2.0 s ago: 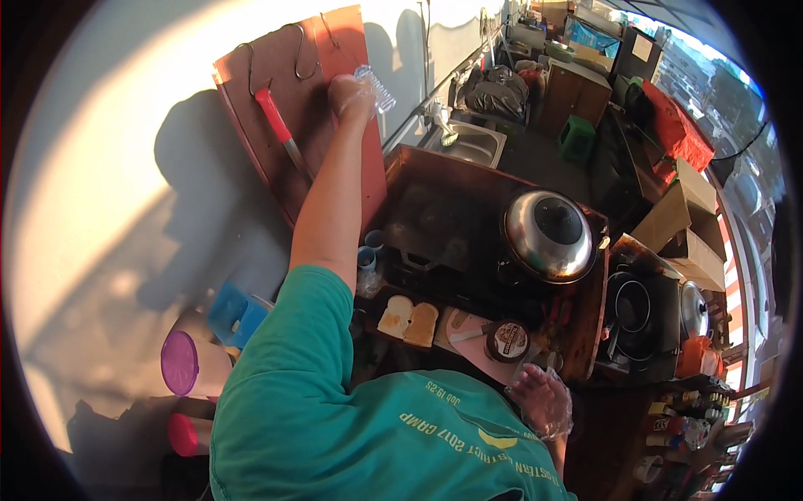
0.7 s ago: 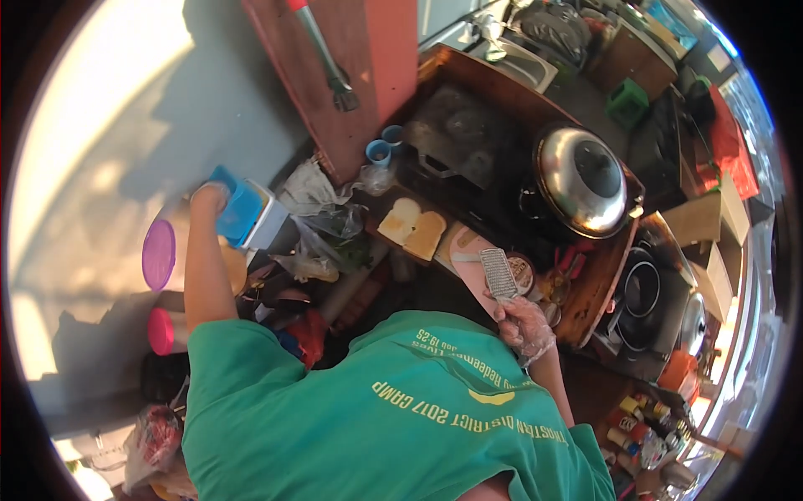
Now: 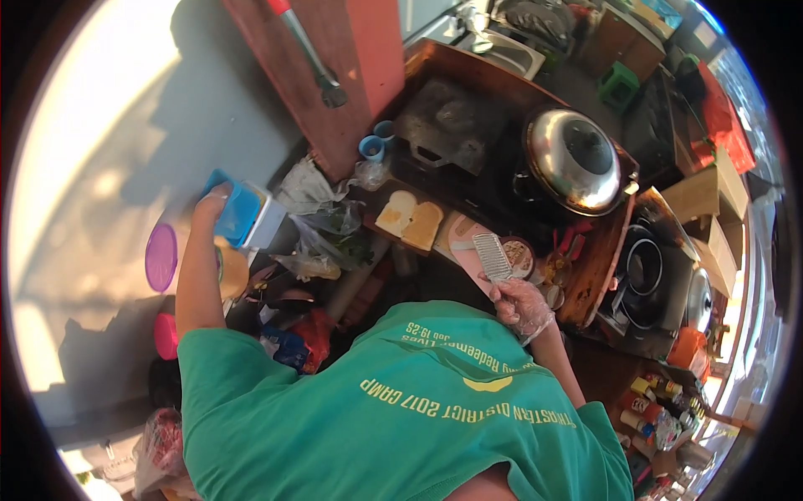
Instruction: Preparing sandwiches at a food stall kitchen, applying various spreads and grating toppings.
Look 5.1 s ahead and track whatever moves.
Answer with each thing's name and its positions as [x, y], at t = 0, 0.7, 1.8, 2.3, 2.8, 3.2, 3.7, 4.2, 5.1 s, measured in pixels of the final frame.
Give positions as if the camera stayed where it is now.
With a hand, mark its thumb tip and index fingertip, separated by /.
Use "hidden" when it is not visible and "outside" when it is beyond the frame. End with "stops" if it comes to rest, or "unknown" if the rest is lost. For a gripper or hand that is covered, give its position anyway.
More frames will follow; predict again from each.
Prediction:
flat metal hand grater: [492, 257] [481, 252] [531, 339] [492, 404] [485, 402] [485, 400] [481, 401] [519, 360] [439, 223]
left hand: [233, 187]/[235, 193] [227, 188]/[230, 184] [418, 175]/[414, 187] [403, 146]/[406, 155] [404, 143]/[403, 155] [407, 147]/[405, 159] [410, 149]/[408, 163] [411, 209]/[417, 211] [424, 210]/[422, 212]
right hand: [505, 285]/[486, 278] [494, 275]/[476, 270] [518, 366]/[507, 353] [479, 419]/[476, 408] [474, 415]/[469, 406] [473, 413]/[468, 404] [469, 414]/[466, 405] [502, 389]/[497, 376] [430, 254]/[435, 253]

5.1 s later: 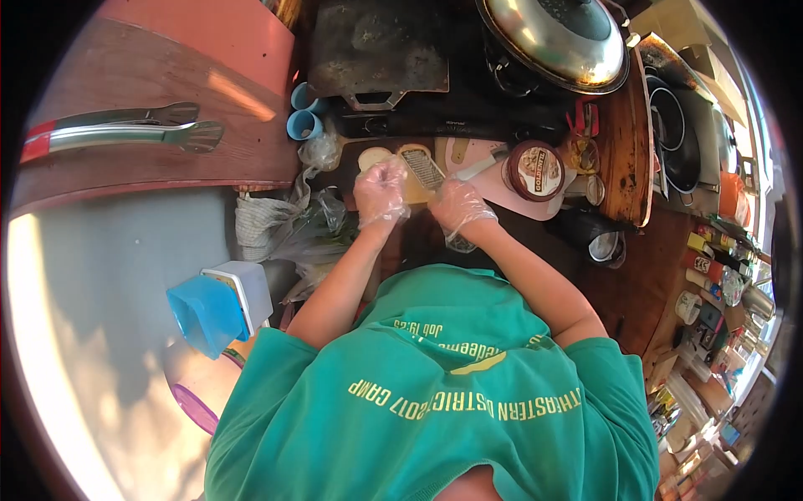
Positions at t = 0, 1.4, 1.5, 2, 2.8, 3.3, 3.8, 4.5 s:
flat metal hand grater: [424, 169] hidden hidden hidden [413, 184] [417, 182] [415, 176] [419, 175]
left hand: [399, 168]/[398, 170] [414, 187]/[421, 180] [400, 186]/[405, 179] [405, 166]/[393, 178] [410, 174]/[401, 178] [408, 165]/[399, 170] [415, 183]/[413, 178] [418, 181]/[412, 181]
right hand: [435, 211]/[439, 205] [420, 207]/[423, 207] [404, 211]/[407, 211] [393, 207]/[399, 199] [421, 204]/[421, 202] [425, 207]/[425, 200] stops

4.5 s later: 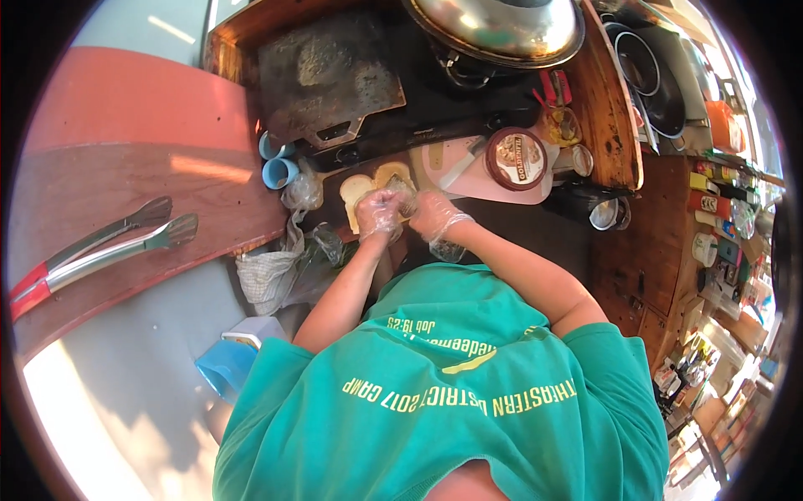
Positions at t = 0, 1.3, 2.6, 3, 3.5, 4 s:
left hand: [402, 197]/[397, 198] [398, 194]/[381, 199] [409, 218]/[410, 193] [394, 216]/[401, 199] [393, 219]/[400, 191] [404, 223]/[406, 193]
right hand: [416, 217]/[419, 214] [420, 223]/[426, 222] [435, 211]/[435, 210] [439, 209]/[440, 208] [441, 212]/[441, 211] [425, 205]/[427, 211]

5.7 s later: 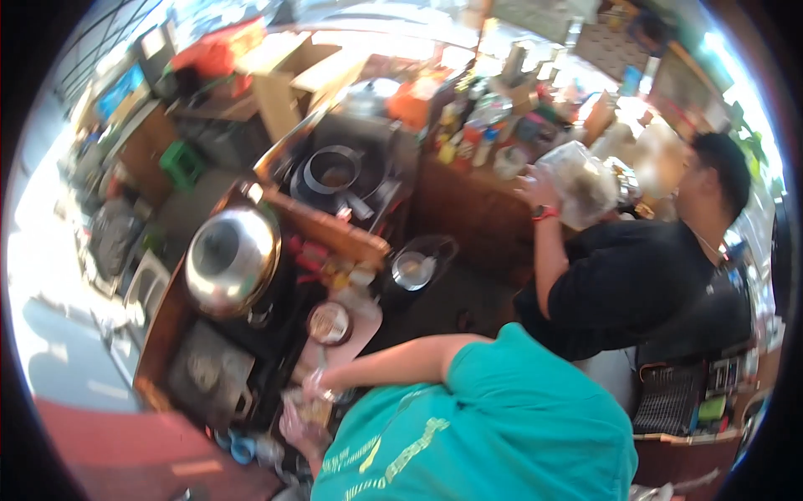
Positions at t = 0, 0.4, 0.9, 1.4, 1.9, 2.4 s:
flat metal hand grater: hidden [327, 316] [338, 327] [347, 328] [341, 324] [335, 320]
small red and white carton: [310, 254] [310, 254] [308, 252] [307, 249] [305, 246] [300, 280]
left hand: [310, 410]/[289, 398] [301, 378]/[293, 360] [320, 249]/[315, 250] [322, 246]/[312, 245] [308, 237]/[298, 239] [299, 288]/[279, 284]
right hand: [313, 397]/[311, 395] [365, 321]/[346, 311] [359, 325]/[346, 322] [358, 324]/[338, 322] [362, 324]/[346, 322] [357, 311]/[343, 305]

